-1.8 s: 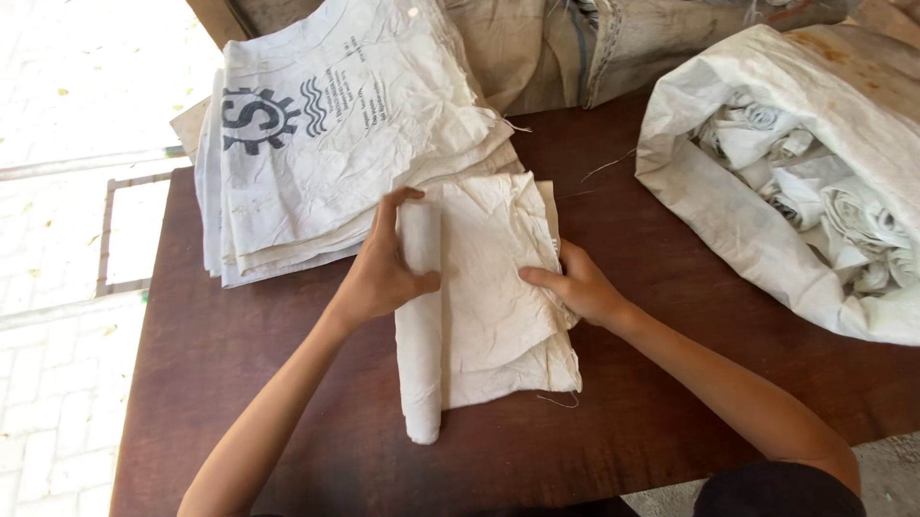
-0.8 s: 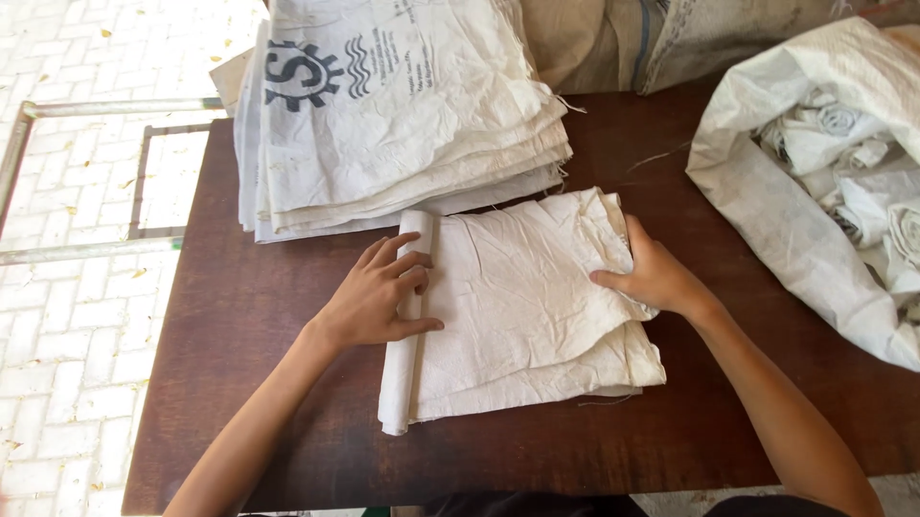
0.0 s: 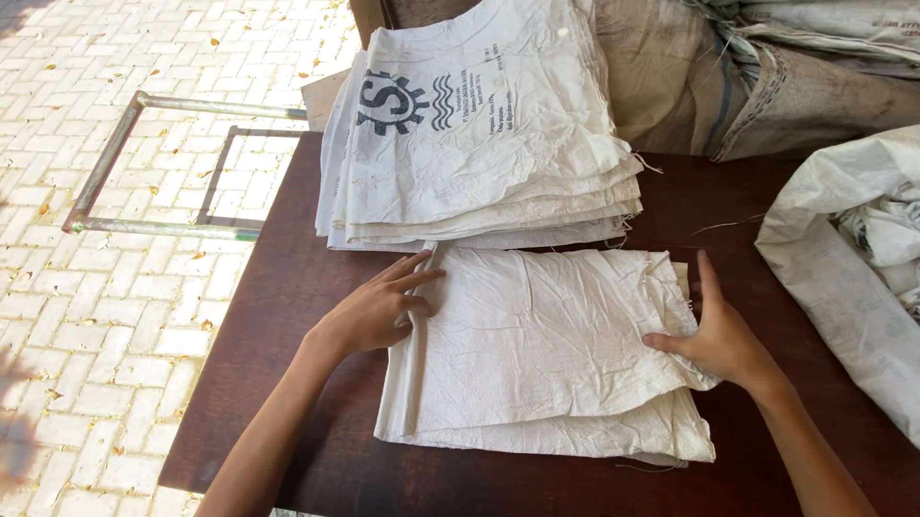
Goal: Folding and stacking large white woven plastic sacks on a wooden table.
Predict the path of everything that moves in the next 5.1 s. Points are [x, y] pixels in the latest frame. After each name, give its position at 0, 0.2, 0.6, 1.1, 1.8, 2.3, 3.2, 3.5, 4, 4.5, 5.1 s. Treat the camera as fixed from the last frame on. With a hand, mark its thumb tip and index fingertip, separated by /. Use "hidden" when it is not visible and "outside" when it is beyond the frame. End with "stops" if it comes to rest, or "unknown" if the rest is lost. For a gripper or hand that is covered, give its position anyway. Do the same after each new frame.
white woven sack: [543, 352] [542, 352] [538, 360] [525, 355] [521, 347] [538, 322] [530, 314] [530, 311] [539, 293] [476, 71] [476, 109]
left hand: [405, 326]/[428, 320] [410, 322]/[420, 316] [419, 296]/[417, 280] [407, 268]/[397, 262] [412, 261]/[400, 267] [431, 323]/[417, 246] [415, 269]/[408, 261] [419, 267]/[403, 274] [405, 264]/[397, 229] [325, 38]/outside [353, 136]/[366, 111]
right hand: [643, 341]/[698, 257] [643, 344]/[680, 259] [644, 347]/[640, 297] [693, 326]/[652, 297] [641, 338]/[634, 316] [660, 303]/[662, 294] [635, 317]/[639, 292] [637, 305]/[637, 296] [673, 288]/[675, 268] outside [569, 48]/[597, 10]

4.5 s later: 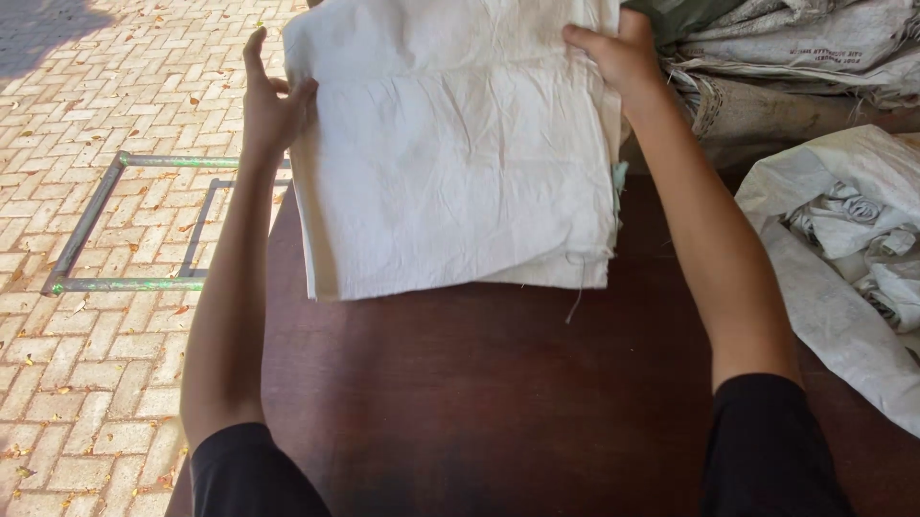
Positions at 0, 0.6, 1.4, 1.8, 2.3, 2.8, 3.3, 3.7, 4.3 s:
white woven sack: [457, 108] [459, 142] [455, 149] [468, 165] stops
white woven sack: hidden hidden hidden hidden hidden hidden hidden outside [784, 331]
left hand: [316, 85]/[270, 34] [343, 172]/[355, 148] [490, 257]/[458, 213] [535, 271]/[539, 249] [762, 320]/[787, 294] [888, 319]/outside [900, 337]/[909, 253] outside/[908, 282] [720, 287]/[747, 268]
right hand: [569, 30]/[573, 18] [542, 85]/[565, 51] [520, 255]/[511, 217] [566, 318]/[559, 291] [816, 292]/[831, 280] outside outside outside [812, 358]/[841, 300]

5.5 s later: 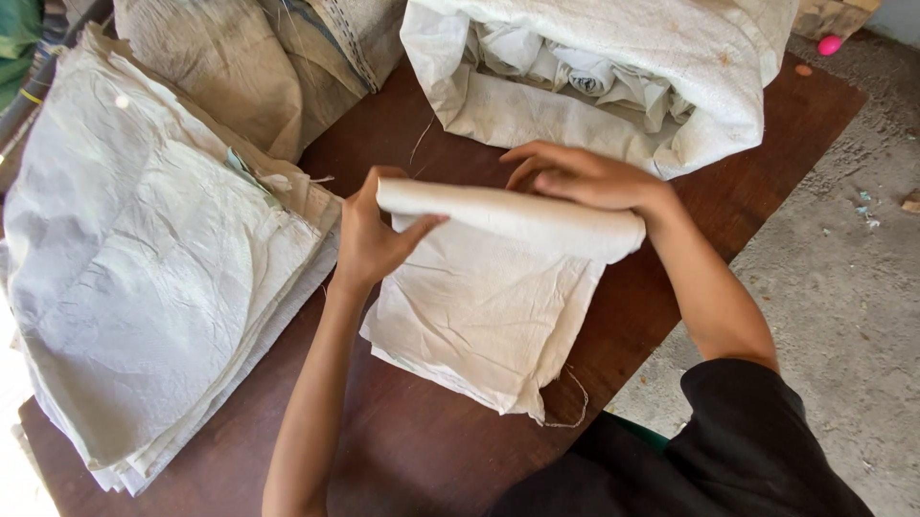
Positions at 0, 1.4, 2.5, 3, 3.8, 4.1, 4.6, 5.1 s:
white woven sack: [492, 280] [484, 289] [499, 296] [466, 253] [410, 265] [399, 271] [250, 234] [211, 251]
left hand: [446, 218]/[411, 180] [446, 181]/[448, 141] [482, 167]/[459, 153] [376, 385]/[350, 322] [289, 363]/[296, 353] [259, 389]/[192, 394] [103, 401]/outside [197, 290]/[140, 266]
right hand: [531, 188]/[504, 158] [540, 162]/[526, 127] [456, 229]/[442, 189] [452, 178]/[455, 166] [456, 210]/[427, 166] [429, 213]/[421, 159] [183, 131]/[177, 64] [188, 309]/[132, 256]

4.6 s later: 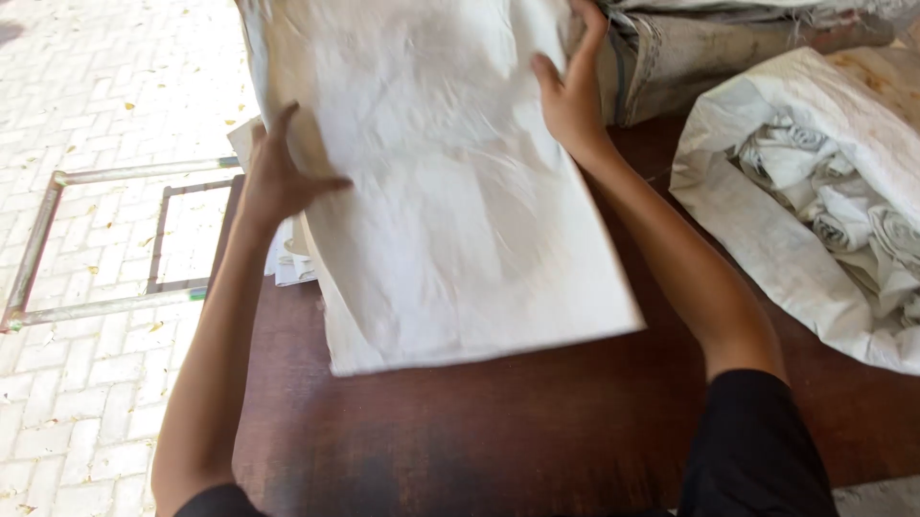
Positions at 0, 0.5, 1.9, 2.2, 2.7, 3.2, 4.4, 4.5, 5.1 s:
white woven sack: [446, 165] [404, 159] [431, 163] [432, 152] [425, 147] [411, 129] stops
left hand: [350, 188]/[291, 103] [427, 167]/[403, 128] [334, 174]/[329, 147] [340, 164]/[341, 142] [405, 174]/[378, 163] [592, 185]/[607, 150] [869, 242]/outside [863, 243]/[916, 177] [792, 218]/[846, 179]
right hand: [535, 52]/[578, 5] [413, 175]/[406, 118] [491, 101]/[495, 103] [491, 97]/[495, 99] [469, 160]/[476, 124] [618, 234]/[625, 185] outside outside [839, 219]/[844, 207]

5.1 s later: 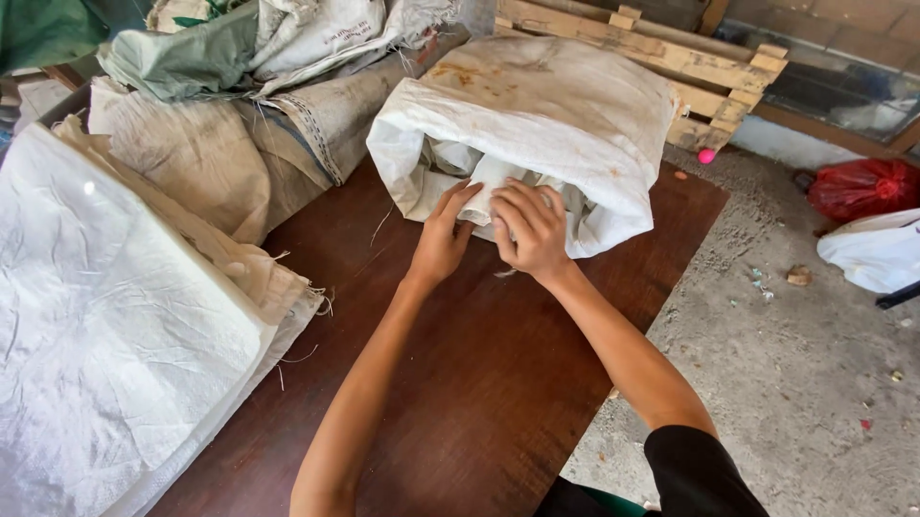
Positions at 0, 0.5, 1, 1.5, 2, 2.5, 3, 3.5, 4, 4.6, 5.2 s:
white woven sack: [108, 316] [108, 316] [108, 316] [108, 316] [108, 316] [108, 316] [108, 316] [108, 316] [108, 316] [67, 320] [58, 336]
white woven sack: [496, 194] [468, 213] [446, 267] [437, 317] [356, 415] [372, 443] [362, 455] [368, 473] [391, 484] stops
stack of flat white sacks: [129, 327] [129, 327] [129, 327] [129, 327] [129, 327] [129, 327] [129, 327] [129, 327] [129, 327] [38, 380] [25, 393]
left hand: [471, 223]/[479, 181] [421, 271]/[416, 220] [401, 318]/[383, 267] [384, 367]/[360, 305] [323, 494]/[316, 411] outside outside/[280, 516] outside outside outside outside
right hand: [495, 212]/[493, 201] [460, 267]/[478, 234] [427, 337]/[428, 335] [418, 401]/[409, 372] [443, 448]/[377, 463] [479, 400]/[443, 436] [390, 441]/[350, 414] [430, 448]/[356, 427] [338, 369]/[318, 335] [181, 318]/[202, 280] [182, 342]/[186, 318]

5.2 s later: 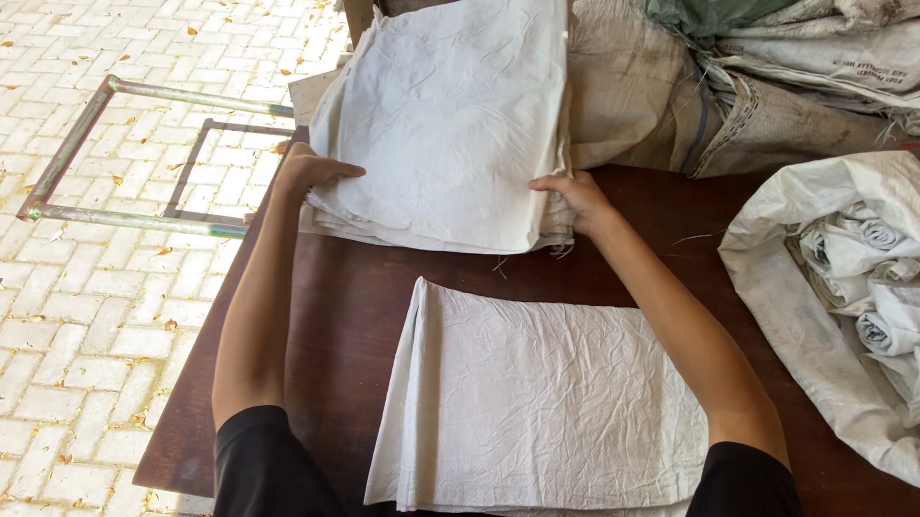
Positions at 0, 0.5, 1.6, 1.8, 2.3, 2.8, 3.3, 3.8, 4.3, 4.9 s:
white woven sack: [443, 122] [405, 119] [404, 124] [408, 122] [403, 114] [399, 118] [396, 118] [367, 118] [379, 131] [364, 148]
stack of flat white sacks: [438, 136] [405, 133] [404, 137] [407, 135] [402, 127] [399, 129] [395, 131] [362, 134] [379, 145] [364, 160]
left hand: [355, 172]/[311, 169] [324, 161]/[272, 146] [461, 210]/[444, 139] [474, 222]/[480, 165] [463, 224]/[469, 176] [455, 209]/[455, 167] [454, 205]/[454, 167] [412, 232]/[416, 249] [386, 186]/[387, 189] [373, 223]/[363, 212]
right hand: [535, 186]/[537, 175] [491, 171]/[497, 166] [501, 134]/[540, 133] [513, 119]/[548, 110] [484, 152]/[497, 150] [481, 144]/[493, 146] [483, 138]/[491, 144] [441, 147]/[445, 147] [422, 190]/[454, 182] [465, 104]/[457, 111]

